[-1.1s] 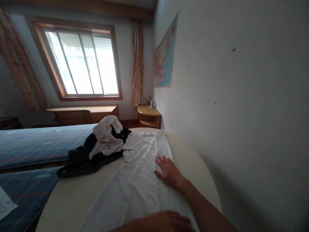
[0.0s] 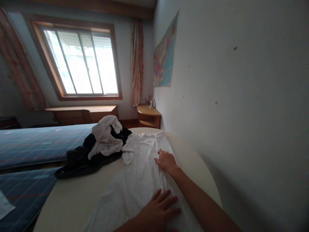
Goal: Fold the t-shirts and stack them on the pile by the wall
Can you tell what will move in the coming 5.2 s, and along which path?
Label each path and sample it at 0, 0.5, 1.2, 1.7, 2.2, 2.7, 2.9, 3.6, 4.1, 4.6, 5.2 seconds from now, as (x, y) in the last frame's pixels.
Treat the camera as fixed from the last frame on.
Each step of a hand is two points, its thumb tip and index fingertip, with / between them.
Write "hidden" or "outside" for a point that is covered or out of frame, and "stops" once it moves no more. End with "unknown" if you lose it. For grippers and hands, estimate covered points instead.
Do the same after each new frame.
white t-shirt: (144, 184) (144, 174) (143, 172) (147, 173) (159, 175) (156, 174) (156, 174) (154, 174) (153, 171) (155, 172) (157, 171)
left hand: outside/(181, 211) (165, 208)/(171, 191) (165, 200)/(172, 192) (166, 201)/(174, 192) (185, 205)/(188, 192) (132, 156)/(133, 158) (113, 152)/(115, 152) (115, 148)/(117, 145) (137, 162)/(143, 154) (130, 177)/(131, 158) (135, 163)/(136, 157)
right hand: (156, 158)/(158, 154) (157, 148)/(157, 147) (152, 142)/(154, 137) (156, 143)/(159, 141) (167, 146)/(169, 142) (167, 145)/(169, 142) (167, 145)/(169, 142) (136, 156)/(136, 148) (145, 142)/(141, 145) (145, 147)/(143, 144) (152, 143)/(153, 138)

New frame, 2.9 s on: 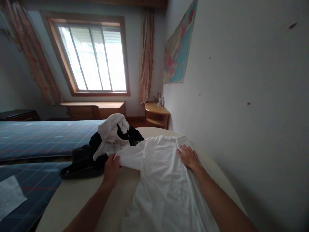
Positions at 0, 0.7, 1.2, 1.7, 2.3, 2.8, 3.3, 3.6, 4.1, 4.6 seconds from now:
left hand: (119, 155)/(121, 155) (121, 152)/(123, 147) (146, 171)/(152, 161) (137, 186)/(138, 163) (142, 171)/(143, 163) (142, 172)/(143, 168) (133, 163)/(135, 164) (138, 168)/(141, 163) (135, 164)/(141, 162) (132, 164)/(134, 164)
right hand: (178, 150)/(180, 146) (143, 161)/(144, 151) (154, 146)/(149, 149) (154, 151)/(152, 147) (162, 147)/(163, 141) (166, 146)/(167, 141) (165, 150)/(162, 144) (162, 153)/(161, 148) (147, 137)/(148, 139) (145, 139)/(146, 136)

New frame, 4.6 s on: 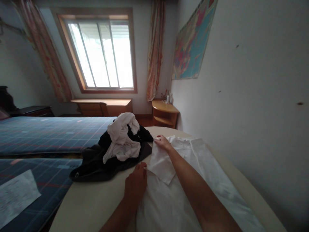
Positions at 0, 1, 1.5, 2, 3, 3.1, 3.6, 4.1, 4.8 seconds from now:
right hand: (155, 140)/(157, 137) (168, 144)/(166, 141) (174, 141)/(173, 137) (176, 139)/(174, 136) (186, 145)/(181, 142) (184, 144)/(180, 141) (167, 144)/(168, 145) (150, 168)/(156, 159) (158, 169)/(160, 170)

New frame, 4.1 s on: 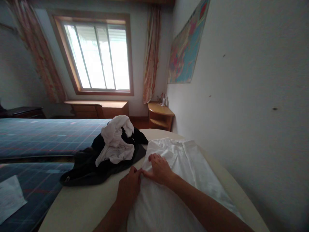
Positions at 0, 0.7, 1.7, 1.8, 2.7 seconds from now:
right hand: (143, 170)/(149, 161) (151, 171)/(153, 172) (146, 144)/(146, 139) (146, 143)/(146, 140) (164, 146)/(173, 142)

